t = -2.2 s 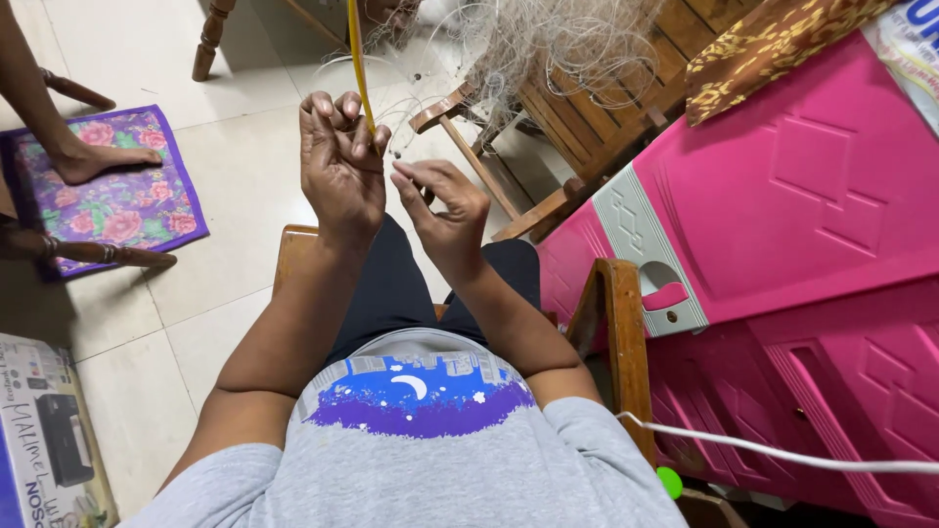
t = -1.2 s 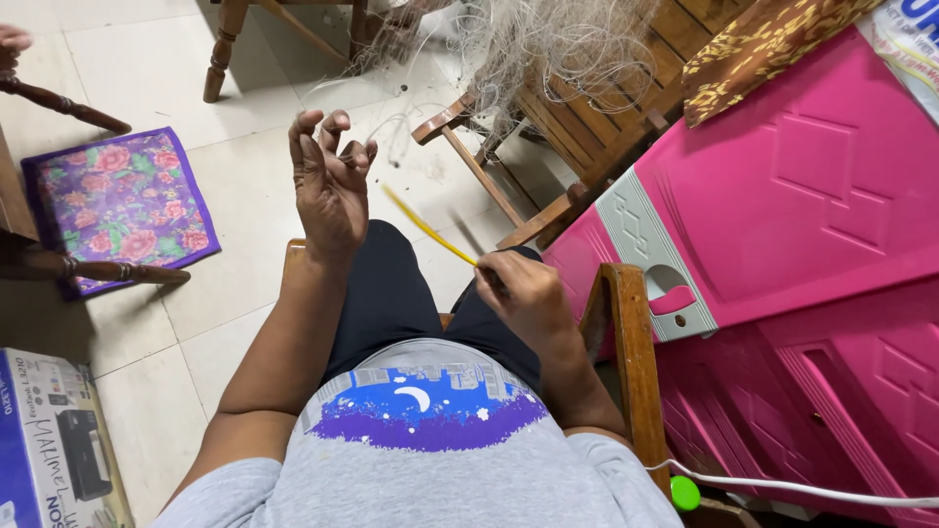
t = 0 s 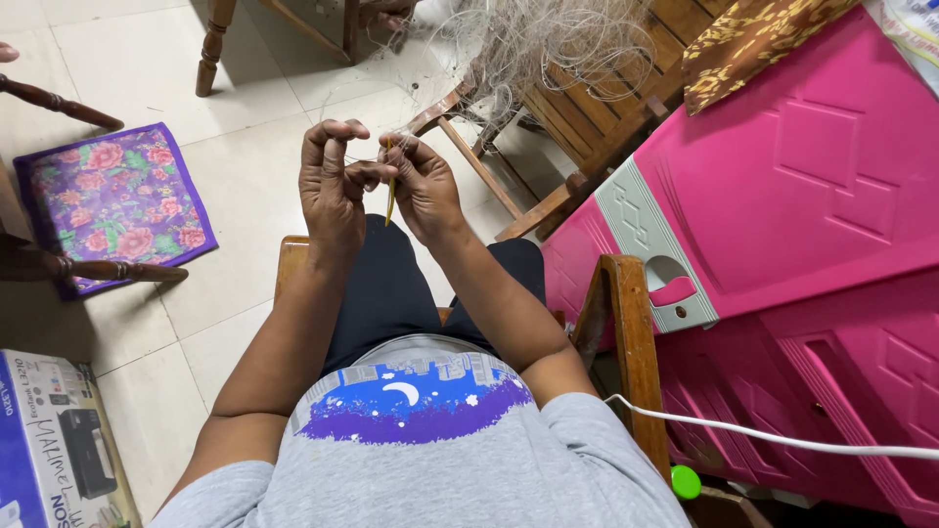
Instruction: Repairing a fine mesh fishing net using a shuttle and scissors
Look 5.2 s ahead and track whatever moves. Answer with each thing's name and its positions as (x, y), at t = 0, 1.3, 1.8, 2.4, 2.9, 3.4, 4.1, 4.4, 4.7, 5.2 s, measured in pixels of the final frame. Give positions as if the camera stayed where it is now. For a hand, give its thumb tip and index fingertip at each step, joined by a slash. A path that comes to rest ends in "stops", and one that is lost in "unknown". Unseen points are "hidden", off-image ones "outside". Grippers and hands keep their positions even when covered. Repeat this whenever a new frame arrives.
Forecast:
yellow netting shuttle: (390, 179) (396, 158) (415, 155) (357, 114) (319, 130) (294, 146) (367, 108) (368, 110) (361, 110) (366, 120)
fine mesh fishing net: (540, 51) (538, 45) (533, 48) (527, 41) (528, 33) (530, 25) (530, 20) (535, 19) (530, 26) (530, 45)
left hand: (329, 143)/(342, 131) (337, 141)/(350, 138) (315, 136)/(329, 136) (308, 135)/(323, 130) (315, 141)/(321, 133) (316, 138)/(319, 131) (312, 138)/(323, 131) (311, 139)/(321, 134) (312, 140)/(322, 137) (366, 140)/(322, 144)
right hand: (388, 149)/(380, 137) (384, 184)/(432, 148) (448, 170)/(450, 154) (347, 141)/(320, 135) (319, 134)/(300, 132) (313, 136)/(302, 129) (375, 99)/(374, 89) (373, 101)/(371, 94) (367, 106)/(360, 92) (360, 107)/(357, 85)

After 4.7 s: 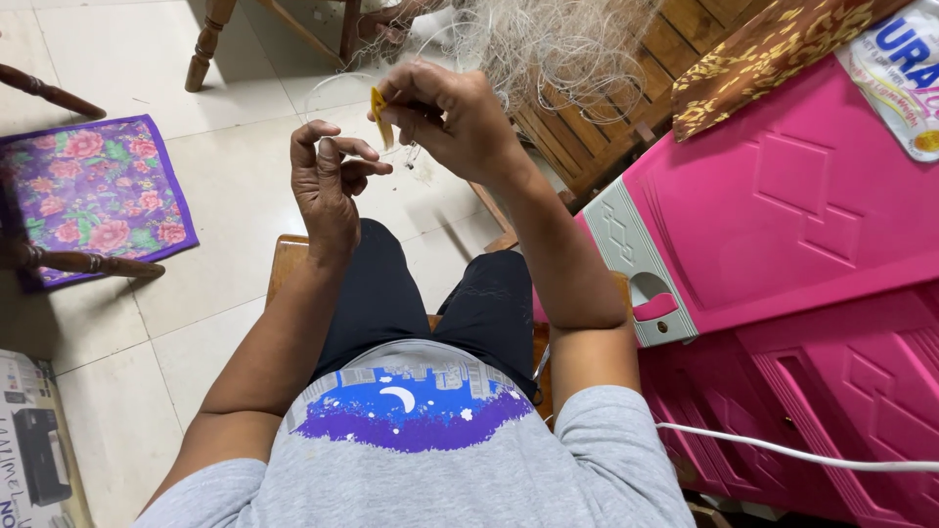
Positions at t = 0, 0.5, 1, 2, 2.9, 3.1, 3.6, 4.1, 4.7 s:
yellow netting shuttle: (381, 114) (382, 125) (387, 126) (412, 228) (453, 238) (447, 243) (442, 243) (426, 247) (425, 230)
fine mesh fishing net: (543, 48) (541, 66) (540, 67) (549, 58) (550, 68) (547, 67) (544, 74) (544, 76) (474, 122)
left hand: (326, 141)/(335, 139) (378, 145)/(334, 146) (392, 148)/(347, 143) (362, 180)/(326, 138) (373, 167)/(347, 140) (381, 168)/(351, 142) (396, 168)/(363, 146) (404, 170)/(368, 152) (438, 207)/(422, 182)
right hand: (387, 111)/(383, 97) (379, 112)/(378, 90) (395, 175)/(392, 160) (413, 254)/(410, 236) (439, 245)/(440, 246) (435, 241)/(428, 236) (434, 243)/(426, 232) (424, 257)/(419, 243) (443, 268)/(435, 254)

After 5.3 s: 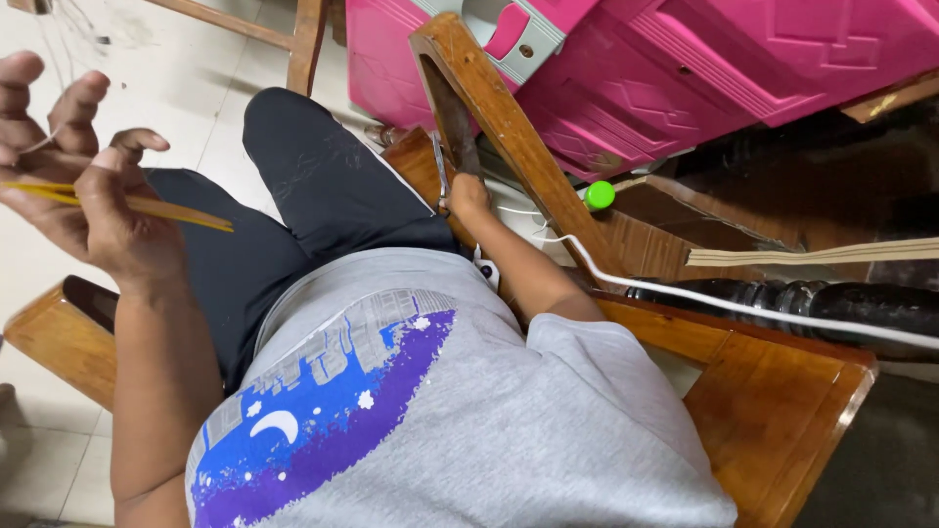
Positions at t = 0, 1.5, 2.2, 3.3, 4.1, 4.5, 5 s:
yellow netting shuttle: (125, 204) outside outside outside outside outside (55, 304)
black-handled metal scissors: (442, 179) (37, 290) outside outside outside outside outside
fine mesh fishing net: (62, 44) outside outside outside outside outside outside
left hand: (105, 155)/(23, 130) outside outside outside outside outside outside
right hand: (439, 207)/(458, 193) (153, 278)/(185, 306) (98, 287)/(147, 321) (112, 314)/(165, 331) (106, 289)/(119, 289) (103, 304)/(124, 306) (126, 210)/(133, 200)

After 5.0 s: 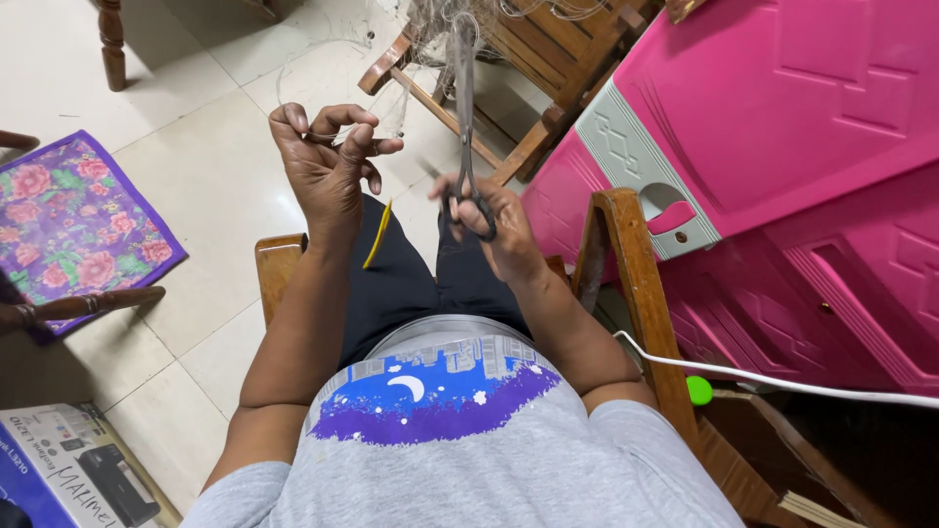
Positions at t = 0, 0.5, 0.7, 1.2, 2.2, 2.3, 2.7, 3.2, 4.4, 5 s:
yellow netting shuttle: (379, 235) (411, 256) (413, 283) (393, 273) (394, 293) (395, 296) (413, 275) (471, 307) stops
black-handled metal scissors: (467, 147) (489, 181) (482, 190) (448, 223) (385, 272) (382, 281) (459, 274) (612, 122) (527, 139) (479, 165)
fine mesh fishing net: (455, 23) (472, 31) (473, 19) (462, 19) outside outside outside outside (486, 1) (473, 4)
left hand: (360, 124)/(307, 127) (372, 120)/(323, 123) (345, 111)/(304, 117) (313, 111)/(286, 82) (293, 98)/(245, 110) (278, 81)/(235, 96) (281, 65)/(229, 88) (350, 110)/(273, 120) (330, 128)/(257, 126) (335, 136)/(266, 134)
right hand: (458, 204)/(455, 203) (472, 218)/(446, 222) (463, 238)/(435, 232) (432, 280)/(421, 293) (400, 303)/(405, 299) (405, 304)/(404, 301) (435, 284)/(450, 285) (536, 149)/(525, 152) (484, 194)/(467, 215) (447, 213)/(438, 231)

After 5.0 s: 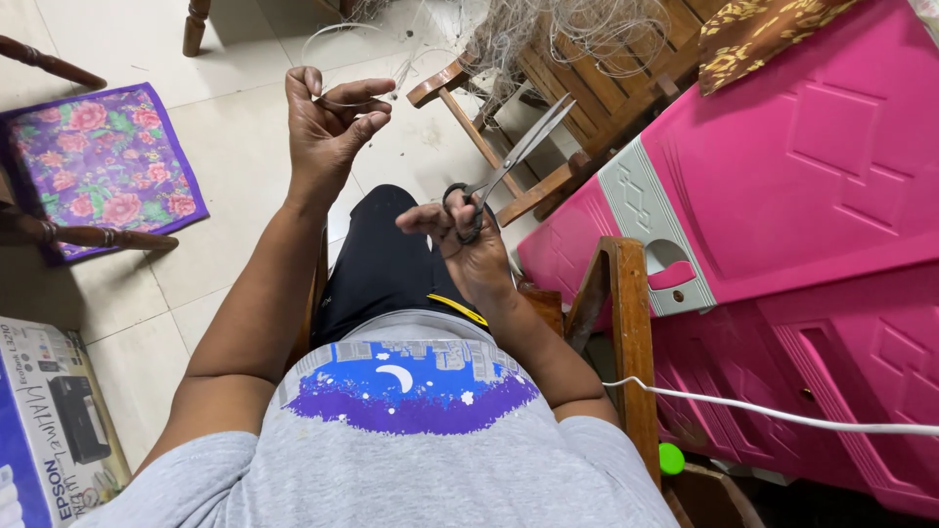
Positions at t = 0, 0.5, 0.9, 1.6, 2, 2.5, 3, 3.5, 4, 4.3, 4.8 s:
black-handled metal scissors: (503, 170) (536, 148) (552, 152) (548, 182) (512, 255) (604, 230) (539, 242) (486, 240) (492, 234) (497, 236) (621, 242)
fine mesh fishing net: (528, 29) (494, 91) (490, 111) (492, 98) (496, 86) (499, 107) (501, 106) (503, 99) (506, 101) (507, 104) (470, 132)
left hand: (381, 116)/(322, 99) (406, 145)/(369, 118) (466, 201)/(426, 151) (438, 159)/(393, 131) (442, 156)/(393, 132) (438, 156)/(395, 131) (445, 151)/(399, 133) (457, 146)/(411, 139) (469, 157)/(422, 147) (467, 156)/(420, 148) (464, 167)/(417, 155)
right hand: (465, 207)/(452, 223) (507, 178)/(487, 199) (519, 174)/(500, 187) (503, 206)/(519, 196) (485, 271)/(526, 251) (568, 278)/(579, 236) (508, 267)/(523, 244) (465, 284)/(490, 258) (468, 274)/(489, 255) (470, 273)/(490, 258) (596, 271)/(619, 272)

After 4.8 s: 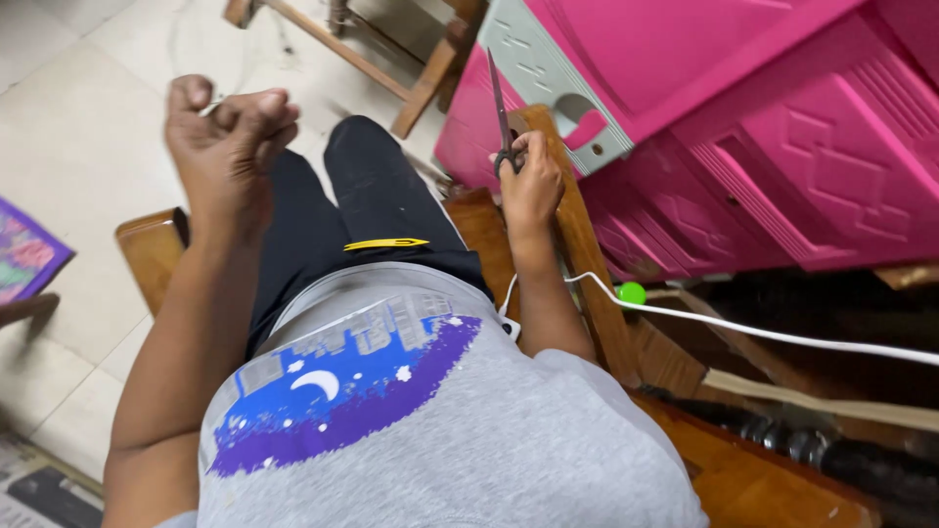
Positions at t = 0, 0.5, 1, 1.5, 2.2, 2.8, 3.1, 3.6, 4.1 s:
yellow netting shuttle: (386, 243) (386, 243) (386, 243) (376, 244) (436, 141) (425, 127) (383, 111) (277, 83) (274, 95)
black-handled metal scissors: (502, 120) (547, 153) (532, 159) stops
fine mesh fishing net: (257, 44) (214, 79) hidden hidden (184, 6) outside outside outside outside
left hand: (274, 97)/(205, 103) (256, 92)/(181, 101) (259, 87)/(238, 104) unknown
right hand: (495, 158)/(517, 151) (562, 172)/(552, 171) (429, 259)/(420, 230) (398, 255)/(397, 243) (468, 133)/(475, 135) (462, 108)/(474, 115) (415, 81)/(430, 87) (303, 45)/(330, 55) (272, 75)/(296, 67)

